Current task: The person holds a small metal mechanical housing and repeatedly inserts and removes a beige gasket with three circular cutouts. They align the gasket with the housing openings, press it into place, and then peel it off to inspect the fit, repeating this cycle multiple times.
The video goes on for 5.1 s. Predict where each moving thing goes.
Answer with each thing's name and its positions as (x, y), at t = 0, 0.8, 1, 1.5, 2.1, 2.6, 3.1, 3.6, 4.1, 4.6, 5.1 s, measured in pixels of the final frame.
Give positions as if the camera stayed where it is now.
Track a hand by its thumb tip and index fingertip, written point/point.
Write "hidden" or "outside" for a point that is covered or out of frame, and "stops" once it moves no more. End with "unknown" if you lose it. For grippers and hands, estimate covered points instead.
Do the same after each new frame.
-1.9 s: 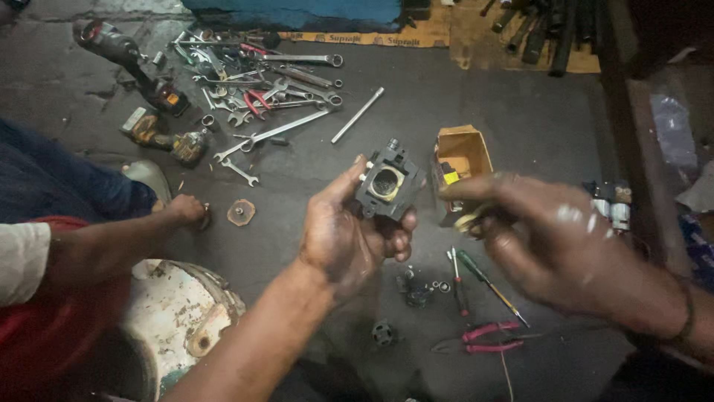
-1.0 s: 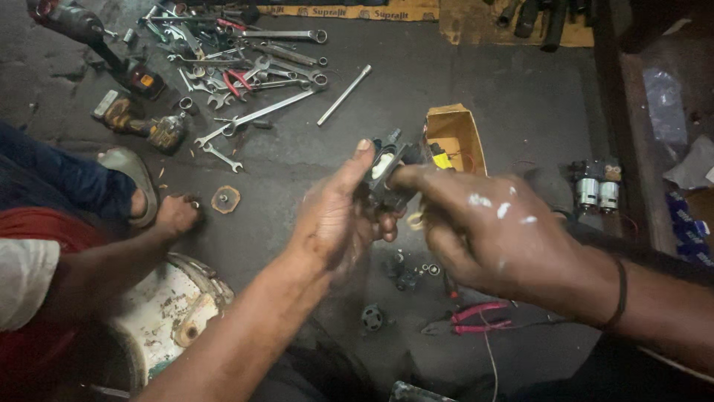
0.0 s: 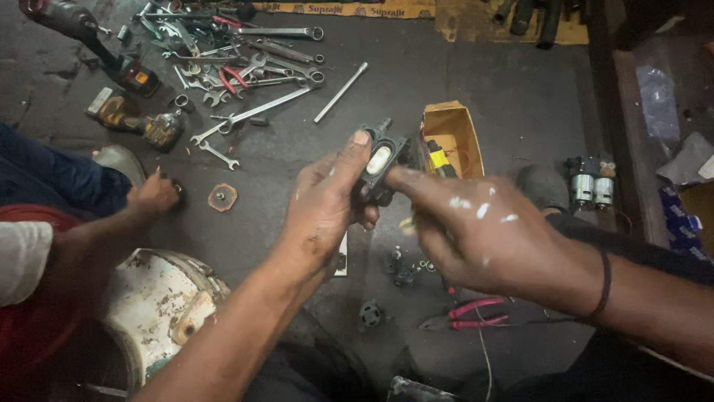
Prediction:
dark grey pump housing: (380, 164) (383, 142) (396, 146) (400, 148) (401, 151) (401, 151) (402, 153) (400, 152) (400, 152) (403, 155) (425, 174)
beige rubber gasket: (407, 226) (483, 197) (490, 195) (483, 199) hidden hidden hidden hidden hidden (502, 161) (494, 173)
left hand: (359, 135)/(384, 173) (381, 161)/(370, 140) (397, 172)/(372, 138) (396, 175)/(368, 139) (396, 178)/(367, 143) (398, 176)/(374, 139) (397, 178)/(378, 144) (396, 176)/(377, 142) (392, 174)/(376, 147) (398, 176)/(375, 147) (413, 188)/(399, 166)
right hand: (429, 220)/(394, 172) (476, 208)/(426, 168) (460, 217)/(435, 140) (460, 209)/(431, 145) (471, 194)/(430, 128) (477, 199)/(427, 145) (476, 190)/(434, 137) (468, 192)/(429, 142) (480, 177)/(457, 147) (505, 171)/(490, 139) (508, 179)/(501, 168)

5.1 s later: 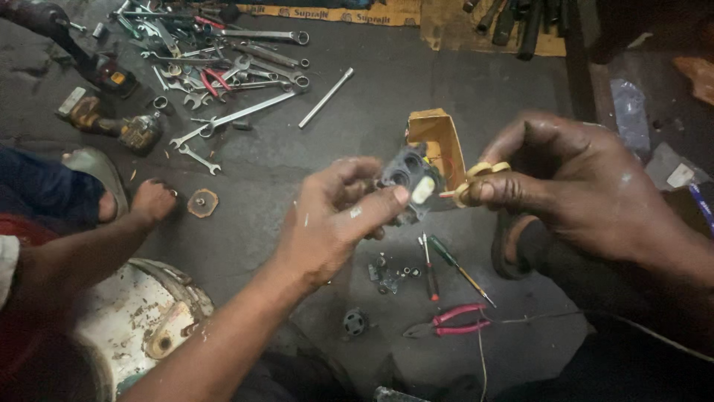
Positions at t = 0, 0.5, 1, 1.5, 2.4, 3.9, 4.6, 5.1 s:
dark grey pump housing: (409, 181) (412, 203) (408, 202) (406, 200) (402, 187) (374, 202) (376, 199) (372, 193)
beige rubber gasket: (477, 181) (446, 200) (438, 205) (431, 203) (411, 192) (390, 209) (397, 205) (391, 200)
left hand: (398, 196)/(383, 173) (407, 194)/(412, 200) (417, 202)/(411, 194) (418, 216)/(406, 193) (405, 214)/(397, 176) (378, 232)/(365, 184) (384, 228)/(364, 180) (379, 217)/(372, 176)
right hand: (491, 187)/(484, 176) (457, 206)/(443, 195) (453, 211)/(441, 196) (452, 208)/(443, 184) (464, 167)/(456, 154) (391, 250)/(397, 239) (405, 268)/(411, 246) (408, 212)/(405, 206)

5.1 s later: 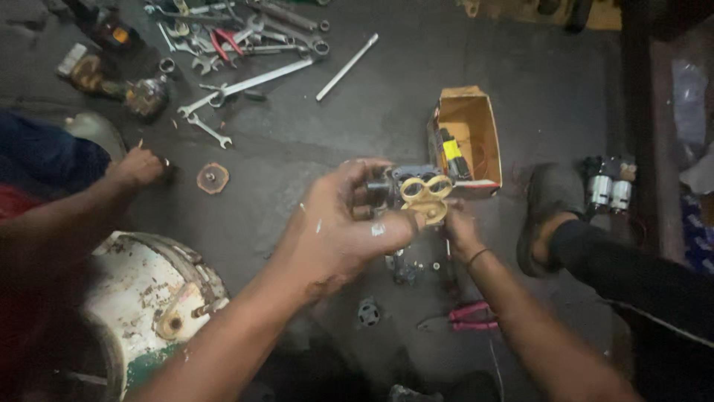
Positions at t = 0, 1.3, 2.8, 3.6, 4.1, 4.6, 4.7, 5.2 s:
dark grey pump housing: (404, 190) (430, 186) (430, 195) (433, 199) (437, 200) (409, 241) (411, 248) (408, 224)
beige rubber gasket: (425, 199) (453, 196) (466, 208) (469, 215) (466, 220) (488, 194) (479, 200) (463, 216)
small white valve: hidden (502, 185) (461, 191) (468, 195) (481, 199) (513, 168) (501, 176) (472, 195)
left hand: (413, 221)/(402, 168) (445, 221)/(429, 172) (471, 225)/(427, 173) (462, 226)/(430, 177) (440, 158)/(455, 199) (440, 207)/(443, 191) (445, 198)/(457, 202) (452, 214)/(455, 208)
right hand: (428, 199)/(425, 192) (524, 182)/(488, 187) (482, 213)/(482, 186) (472, 214)/(474, 182) (475, 214)/(483, 199) (523, 192)/(522, 163) (512, 197)/(512, 172) (492, 203)/(492, 191)

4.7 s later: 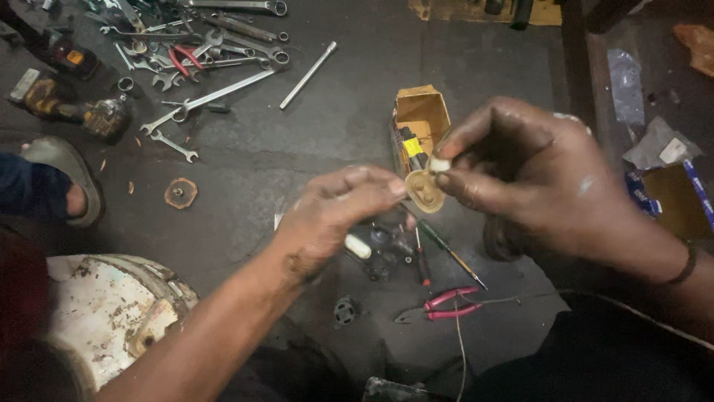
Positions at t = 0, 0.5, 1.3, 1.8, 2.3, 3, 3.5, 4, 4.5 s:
dark grey pump housing: (368, 239) (362, 217) (364, 213) (401, 198) (390, 198) (358, 216) (344, 204) (334, 213) (347, 215)
beige rubber gasket: (425, 189) (413, 204) (416, 207) (444, 189) (428, 186) (406, 210) (393, 206) (386, 215) (393, 217)
small white valve: (440, 164) (418, 184) (421, 189) (448, 179) hidden hidden (388, 189) (382, 199) (389, 202)
left hand: (392, 189)/(408, 193) (400, 203)/(405, 198) (402, 214)/(410, 208) (429, 209)/(426, 190) (415, 207)/(413, 186) (397, 221)/(395, 200) (379, 200)/(377, 206) (366, 219)/(368, 220) (382, 217)/(381, 217)
right hand: (453, 183)/(451, 160) (437, 191)/(437, 179) (431, 203)/(417, 183) (451, 179)/(448, 165) (445, 189)/(446, 164) (418, 203)/(415, 192) (412, 180)/(403, 190) (411, 244)/(423, 246) (407, 240)/(420, 249)

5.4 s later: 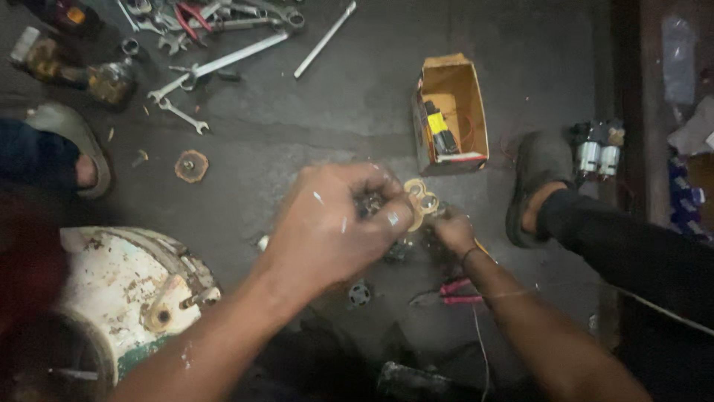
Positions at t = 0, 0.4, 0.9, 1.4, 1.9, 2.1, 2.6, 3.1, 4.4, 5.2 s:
dark grey pump housing: (370, 204) (368, 191) (374, 187) (362, 191) (373, 193) (372, 191) (376, 195) (385, 208) (377, 203) (382, 200)
beige rubber gasket: (418, 203) (412, 189) (430, 178) (416, 181) (423, 180) (423, 177) (428, 184) (438, 199) stops
small white valve: (415, 188) (408, 175) (423, 162) (412, 165) (420, 165) (421, 161) (427, 169) (437, 185) stops
small white valve: (414, 174) (405, 119) (468, 157) (450, 164) (441, 173) (443, 170) (444, 182) (454, 198) (455, 201) hidden
left hand: (404, 208)/(401, 201) (395, 198)/(395, 190) (409, 181)/(409, 180) (402, 183)/(399, 180) (418, 183)/(417, 185) (416, 182)/(413, 180) (420, 193)/(422, 188) (430, 208)/(427, 195) (419, 206)/(422, 206) (420, 204)/(423, 204)
right hand: (422, 213)/(430, 217) (418, 113)/(402, 115) (483, 163)/(454, 153) (458, 177)/(435, 150) (444, 189)/(428, 164) (446, 185)/(447, 170) (457, 188)/(451, 178) (465, 191)/(456, 193) (467, 203)/(454, 194) (456, 195)/(448, 186)

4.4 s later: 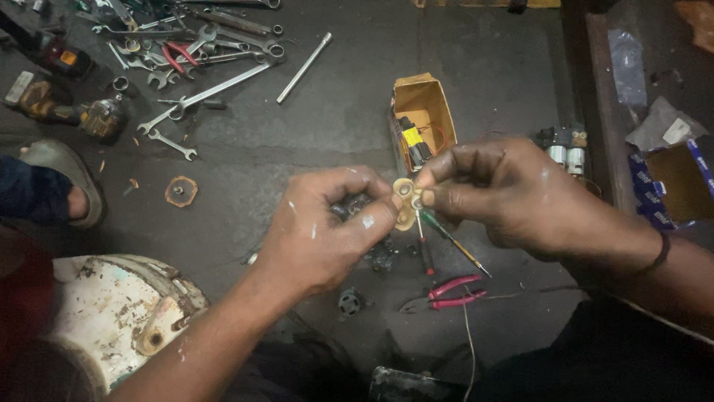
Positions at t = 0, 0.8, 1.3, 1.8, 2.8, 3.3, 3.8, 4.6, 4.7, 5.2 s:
dark grey pump housing: (351, 208) (356, 205) (364, 212) (362, 214) (362, 241) (355, 227) (344, 200) (357, 211) (357, 211) (352, 206)
beige rubber gasket: (406, 202) (407, 199) (412, 199) (414, 202) (405, 197) (387, 173) (400, 182) (408, 195) (408, 194) (406, 189)
small white valve: (404, 188) (405, 184) (411, 187) (412, 189) (396, 178) (376, 157) (392, 169) (404, 182) (404, 182) (399, 176)
small white valve: (418, 200) hidden hidden hidden (426, 211) (431, 175) (425, 179) (420, 187) (421, 186) (419, 180)
left hand: (388, 208)/(393, 209) (389, 205)/(394, 206) (401, 210)/(404, 205) (399, 212)/(404, 206) (381, 194)/(395, 203) (365, 172)/(377, 180) (383, 194)/(384, 193) (395, 207)/(399, 198) (396, 206)/(400, 198) (388, 202)/(392, 194)
right hand: (435, 204)/(424, 197) (425, 197)/(418, 190) (427, 197)/(426, 190) (426, 203)/(423, 192) (426, 210)/(411, 200) (443, 176)/(419, 170) (436, 182)/(428, 179) (424, 195)/(421, 183) (423, 196)/(422, 179) (425, 193)/(409, 175)

